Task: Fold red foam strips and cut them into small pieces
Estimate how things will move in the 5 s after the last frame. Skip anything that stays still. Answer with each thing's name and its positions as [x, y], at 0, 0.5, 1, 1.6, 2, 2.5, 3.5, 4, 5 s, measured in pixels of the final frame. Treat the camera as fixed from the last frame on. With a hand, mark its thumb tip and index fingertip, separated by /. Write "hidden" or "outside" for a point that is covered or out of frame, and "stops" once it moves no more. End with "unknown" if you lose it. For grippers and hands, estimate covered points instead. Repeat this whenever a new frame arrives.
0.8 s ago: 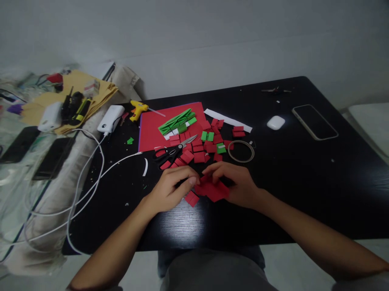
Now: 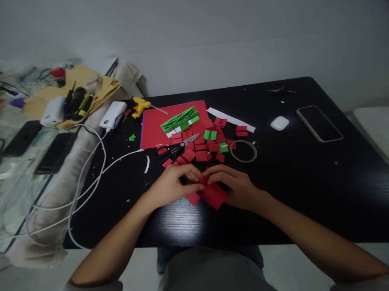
large red folded foam strip: [213, 194] [211, 192] [208, 195] [207, 205] [208, 204] [207, 203] [206, 207] [206, 209] [206, 211]
left hand: [204, 187]/[203, 182] [202, 181]/[204, 180] [203, 184]/[203, 184] [204, 193]/[206, 192] [203, 193]/[205, 193] [203, 194]/[205, 193] [202, 200]/[203, 199] [202, 199]/[203, 200] [199, 201]/[202, 200]
right hand: [209, 188]/[207, 187] [210, 184]/[206, 185] [215, 181]/[205, 182] [210, 190]/[206, 195] [209, 189]/[204, 190] [210, 199]/[205, 196] [210, 204]/[205, 196] stops

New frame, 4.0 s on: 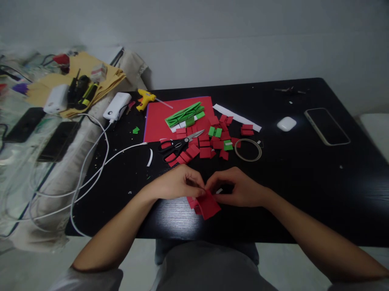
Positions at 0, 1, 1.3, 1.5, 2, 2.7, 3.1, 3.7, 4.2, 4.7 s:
large red folded foam strip: [208, 205] [207, 206] [207, 202] [207, 202] [208, 207] [209, 192] [207, 185] [207, 170] stops
left hand: [204, 195]/[205, 196] [201, 196]/[204, 196] [199, 194]/[202, 196] [197, 194]/[201, 197] [198, 196]/[203, 199] [196, 194]/[204, 189] [201, 185]/[198, 183] [205, 174]/[197, 173] [204, 170]/[199, 165] [203, 171]/[199, 170]
right hand: [211, 200]/[205, 192] [210, 200]/[205, 192] [211, 199]/[205, 191] [211, 200]/[205, 191] [213, 203]/[205, 197] [213, 196]/[212, 190] [211, 192]/[213, 184] [210, 181]/[216, 172] [213, 170]/[217, 158] [212, 172]/[216, 157]

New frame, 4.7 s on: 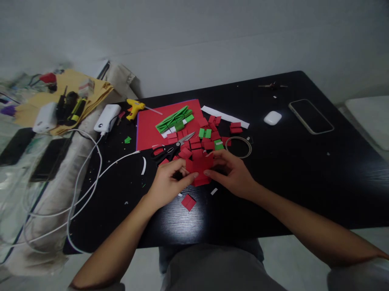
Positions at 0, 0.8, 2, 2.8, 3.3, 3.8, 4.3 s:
left hand: [196, 174]/[192, 173] [184, 164]/[188, 160] [203, 170]/[196, 175] [204, 171]/[195, 177] [202, 169]/[192, 176] [203, 171]/[197, 174] [194, 169]/[192, 174]
right hand: [204, 174]/[207, 159] [204, 168]/[207, 167] [202, 169]/[204, 174] [199, 175]/[202, 176] [201, 171]/[203, 171] [201, 171]/[205, 171] [203, 168]/[208, 170]

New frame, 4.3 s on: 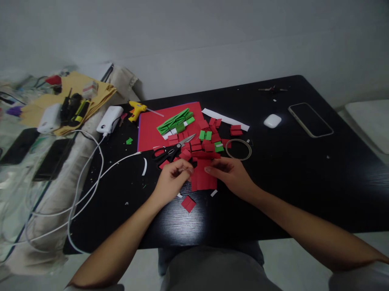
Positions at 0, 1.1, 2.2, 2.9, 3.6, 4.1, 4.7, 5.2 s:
large red folded foam strip: [204, 171] [205, 173] [202, 172] [202, 180] [200, 178] [202, 181] [201, 174] [206, 176]
left hand: [194, 170]/[193, 175] [198, 170]/[196, 176] [202, 171]/[197, 176] [204, 174]/[195, 180] [201, 169]/[192, 166] [201, 171]/[196, 167] [197, 169]/[194, 166] [199, 178]/[201, 171]
right hand: [203, 170]/[208, 171] [202, 172]/[207, 173] [201, 172]/[207, 175] [203, 169]/[201, 163] [201, 173]/[202, 163] [203, 171]/[204, 160] [203, 171]/[203, 160] [206, 168]/[208, 160]

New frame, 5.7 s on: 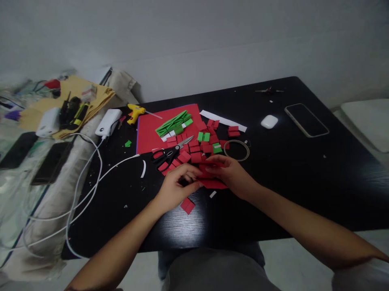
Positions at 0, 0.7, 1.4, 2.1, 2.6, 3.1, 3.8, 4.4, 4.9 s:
large red folded foam strip: [211, 175] [200, 164] [202, 174] [200, 174] [204, 177] [202, 180] [202, 172] [203, 174] [198, 173]
left hand: [201, 183]/[200, 176] [201, 176]/[192, 167] [194, 171]/[195, 167] [196, 172]/[195, 167] [195, 173]/[197, 170] [192, 174]/[200, 175] [198, 174]/[198, 174] [198, 175]/[199, 177] [190, 167]/[190, 172]
right hand: [205, 170]/[207, 162] [209, 160]/[206, 153] [205, 179]/[198, 157] [205, 173]/[205, 169] [204, 171]/[203, 169] [201, 176]/[200, 171] [201, 177]/[202, 173] [201, 177]/[200, 177] [203, 171]/[205, 173]

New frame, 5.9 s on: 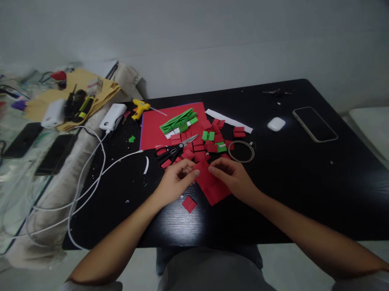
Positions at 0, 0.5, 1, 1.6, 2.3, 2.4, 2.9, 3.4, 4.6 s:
large red folded foam strip: [211, 181] [204, 186] [204, 186] [201, 196] [201, 194] [201, 189] [201, 194] [196, 178] [196, 178]
left hand: [200, 170]/[198, 173] [202, 170]/[198, 173] [201, 170]/[196, 173] [200, 171]/[199, 176] [203, 169]/[200, 176] [202, 168]/[199, 173] [204, 181]/[199, 183] [198, 173]/[196, 172] [192, 176]/[199, 175]
right hand: [208, 169]/[209, 171] [202, 181]/[203, 175] [201, 181]/[203, 175] [200, 185]/[202, 174] [199, 188]/[205, 174] [201, 183]/[204, 170] [203, 177]/[203, 170] [204, 177]/[203, 168] [205, 174]/[208, 170]

